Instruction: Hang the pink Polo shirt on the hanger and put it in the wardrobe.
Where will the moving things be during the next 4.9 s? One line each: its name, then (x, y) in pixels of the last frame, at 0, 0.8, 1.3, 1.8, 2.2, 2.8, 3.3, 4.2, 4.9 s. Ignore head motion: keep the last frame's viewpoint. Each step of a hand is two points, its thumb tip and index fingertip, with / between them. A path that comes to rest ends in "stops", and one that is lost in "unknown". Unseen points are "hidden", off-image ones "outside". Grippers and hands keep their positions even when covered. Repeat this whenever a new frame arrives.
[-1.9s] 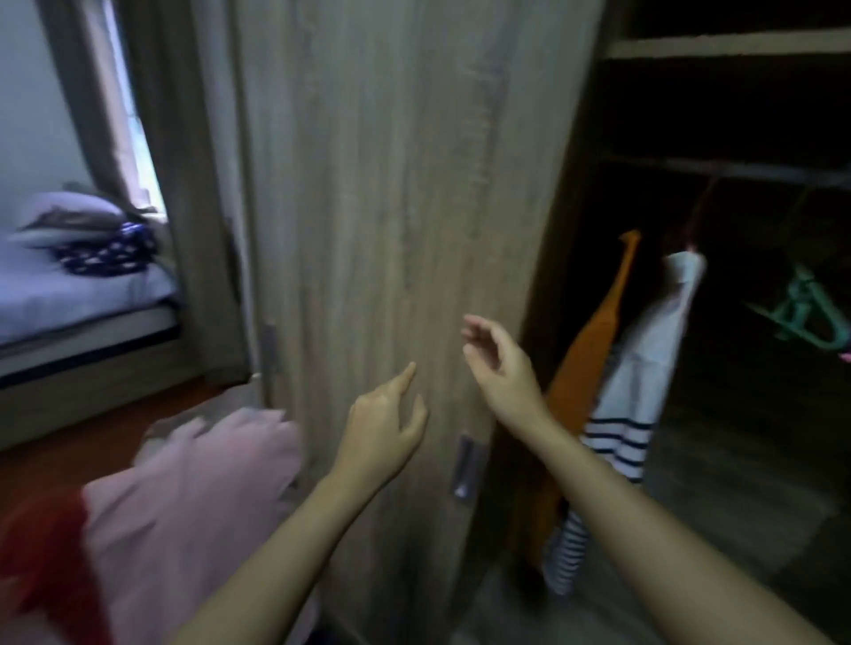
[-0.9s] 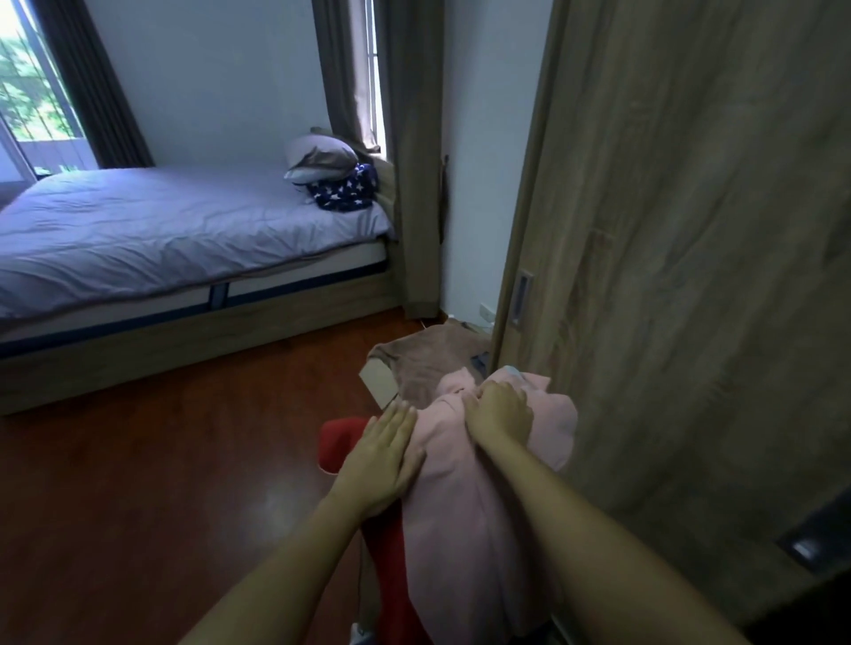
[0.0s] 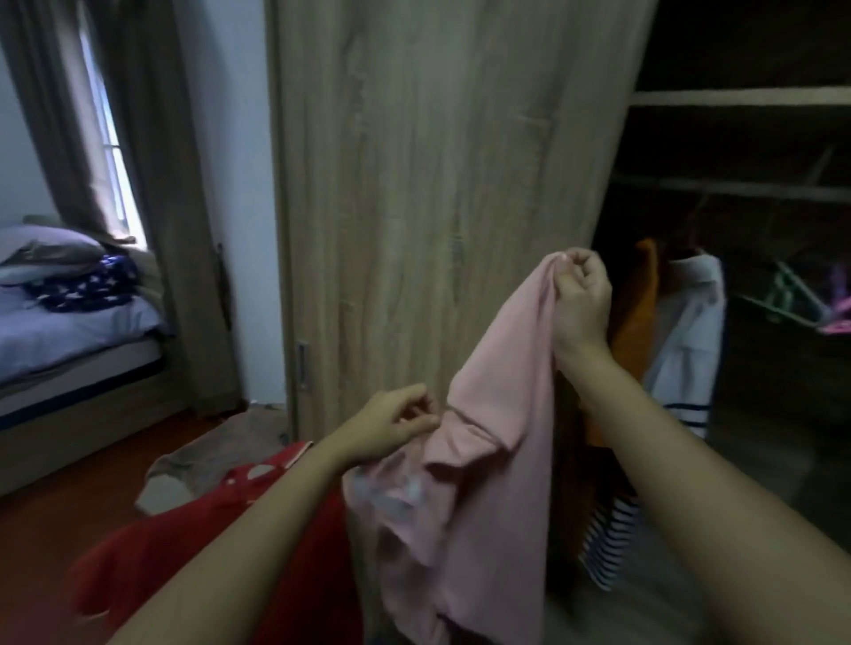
pink polo shirt: (485, 465) (812, 564) (761, 543) (598, 505) (655, 578) (683, 631) (668, 604) outside outside
green plastic hanger: (791, 295) (791, 295) (791, 295) (791, 295) (791, 295) (791, 295) (791, 295) (791, 295) (794, 273)
left hand: (441, 418)/(433, 413) (771, 521)/(790, 517) (703, 344)/(728, 343) (503, 325)/(528, 332) (571, 432)/(548, 359) (544, 413)/(565, 421) (548, 402)/(583, 405) (792, 267)/(780, 275) (804, 278)/(786, 267)
right hand: (557, 260)/(558, 263) (785, 275)/(777, 285) outside/(731, 453) (715, 424)/(688, 423) (691, 360)/(659, 361) outside outside/(817, 502) outside outside

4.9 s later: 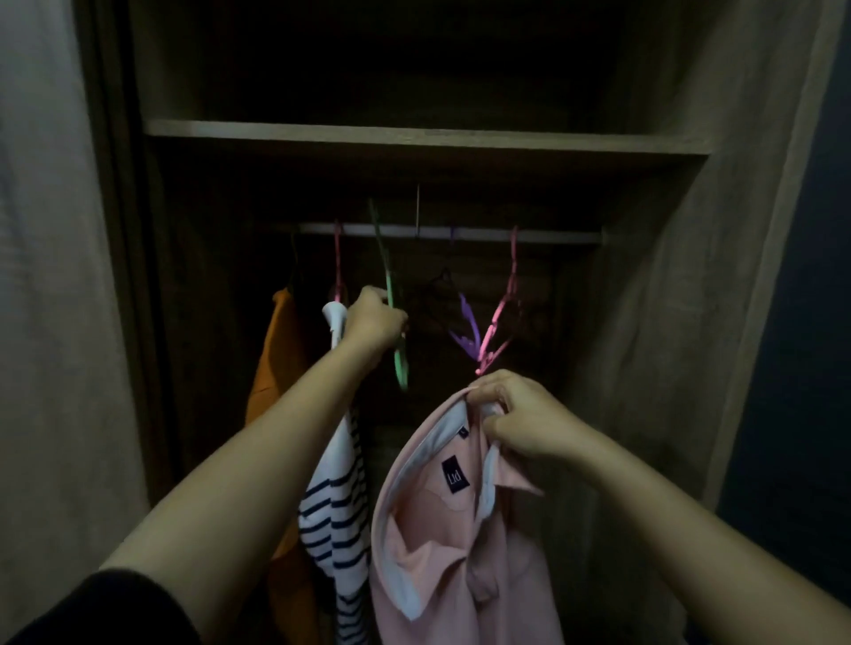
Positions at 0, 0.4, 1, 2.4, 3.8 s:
pink polo shirt: (465, 552) (430, 613) outside outside outside
green plastic hanger: (394, 313) (304, 416) (256, 597) (271, 640) (153, 461)
left hand: (398, 317)/(387, 307) (239, 464)/(225, 500) outside outside/(145, 594) outside
right hand: (492, 423)/(465, 409) (457, 448)/(442, 429) (306, 533)/(282, 493) (309, 638)/(316, 591) (514, 511)/(496, 497)

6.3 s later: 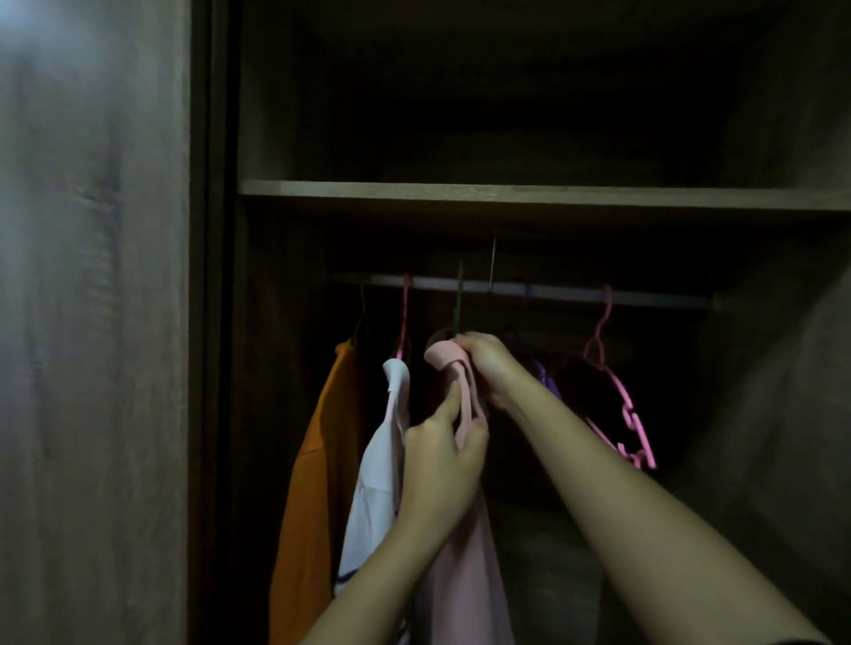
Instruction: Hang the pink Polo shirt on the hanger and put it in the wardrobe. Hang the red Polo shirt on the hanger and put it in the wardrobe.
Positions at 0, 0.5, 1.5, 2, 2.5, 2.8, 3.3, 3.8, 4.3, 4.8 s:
pink polo shirt: (468, 559) (445, 541) hidden hidden hidden hidden (472, 539) stops
left hand: (478, 418)/(465, 367) (479, 412)/(465, 369) outside outside outside outside outside outside outside (504, 420)/(516, 416)
right hand: (453, 344)/(436, 351) (447, 361)/(447, 366) outside outside outside outside outside outside outside (558, 632)/(503, 624)

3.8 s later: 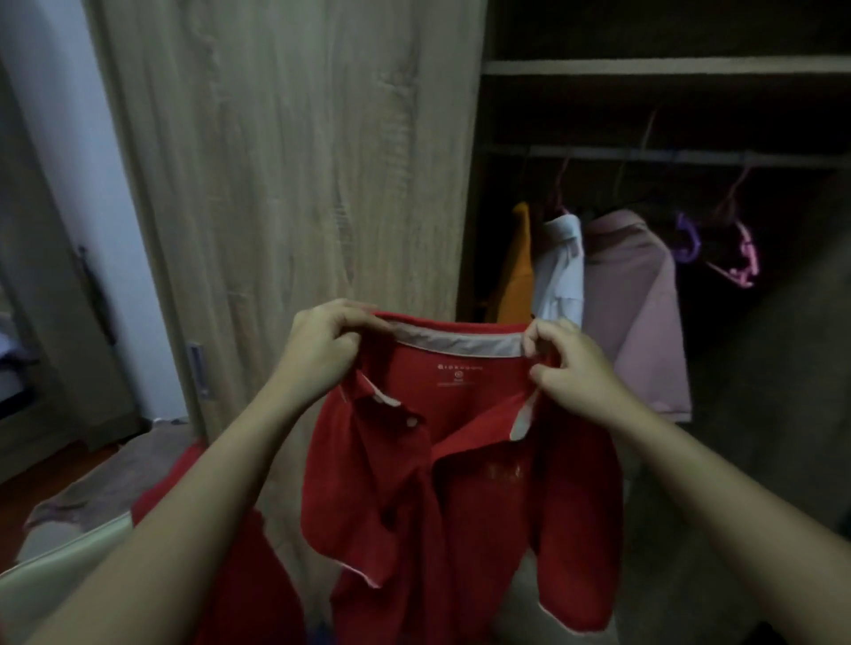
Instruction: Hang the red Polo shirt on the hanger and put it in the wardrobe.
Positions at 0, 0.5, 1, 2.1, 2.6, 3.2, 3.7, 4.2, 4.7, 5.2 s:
red polo shirt with white trim: (459, 492) (526, 503) (704, 466) (729, 419) (704, 410) (712, 445) (680, 467) (670, 504) (744, 543) (666, 563)
purple plastic hanger: (685, 237) (685, 237) (685, 237) (720, 232) (683, 216) (674, 249) (567, 337) (613, 398) (597, 354) (681, 424)
left hand: (346, 342)/(393, 333) (465, 355)/(484, 354) (707, 234)/(709, 234) (740, 202)/(726, 202) (713, 188)/(715, 190) (640, 269)/(631, 270) (484, 340)/(495, 332) (565, 417)/(554, 403) (612, 513)/(605, 475) (491, 481)/(536, 420)
right hand: (530, 366)/(530, 364) (673, 406)/(637, 397) (739, 334)/(703, 335) (817, 315)/(776, 313) (787, 339)/(744, 336) (790, 348)/(756, 338) (743, 350)/(724, 351) (658, 383)/(629, 350) (680, 302)/(697, 318) (772, 399)/(755, 380)

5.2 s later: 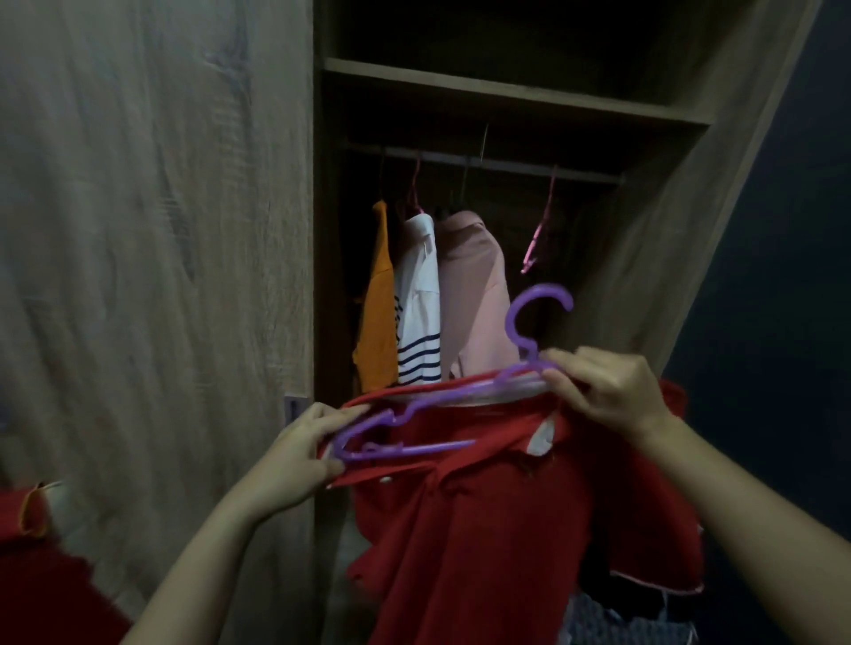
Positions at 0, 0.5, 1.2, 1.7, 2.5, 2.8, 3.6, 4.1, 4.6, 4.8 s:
red polo shirt with white trim: (499, 512) (465, 522) (383, 474) (424, 496) (496, 470) (550, 440) (548, 294) (518, 276) (539, 303) (539, 303)
purple plastic hanger: (499, 392) (465, 377) (391, 315) (446, 337) (527, 331) (585, 300) (529, 197) (509, 187) (514, 177) (514, 177)
left hand: (339, 469)/(375, 404) (457, 491)/(465, 424) (292, 342)/(273, 356) (347, 345)/(344, 352) (468, 369)/(447, 385) (579, 360)/(544, 346) (489, 256)/(489, 223) (490, 262)/(490, 226) (442, 241)/(423, 213) (355, 314)/(328, 295)
right hand: (550, 362)/(545, 350) (493, 376)/(494, 367) (575, 380)/(561, 380) (552, 343)/(536, 355) (571, 331)/(557, 333) (551, 311)/(551, 323) (536, 235)/(521, 212) (510, 225)/(498, 208) (498, 209)/(496, 187) (407, 285)/(386, 271)

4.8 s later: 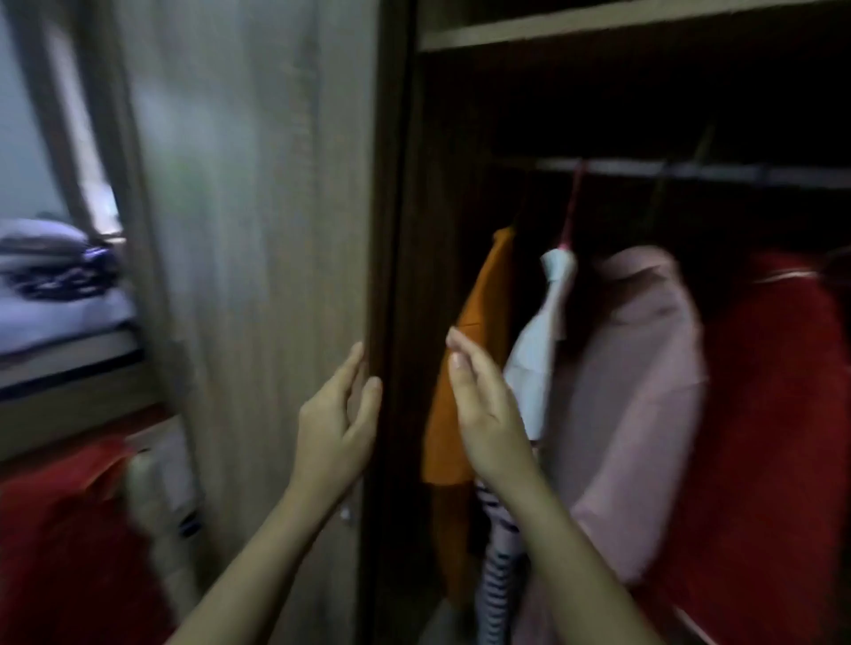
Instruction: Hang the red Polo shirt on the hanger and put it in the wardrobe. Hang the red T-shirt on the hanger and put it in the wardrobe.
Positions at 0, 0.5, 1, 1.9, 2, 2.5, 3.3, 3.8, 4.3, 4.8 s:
left hand: (377, 382)/(361, 344) (60, 559)/(28, 526) (72, 493)/(73, 457) (154, 465)/(203, 481) (213, 476)/(245, 481) (432, 476)/(441, 470) (530, 468)/(524, 431) (417, 479)/(430, 466) (513, 583)/(547, 538) outside
right hand: (451, 358)/(443, 327) (150, 552)/(179, 509) (94, 482)/(135, 484) (179, 483)/(236, 457) (257, 502)/(281, 475) (468, 612)/(511, 561) outside outside outside outside

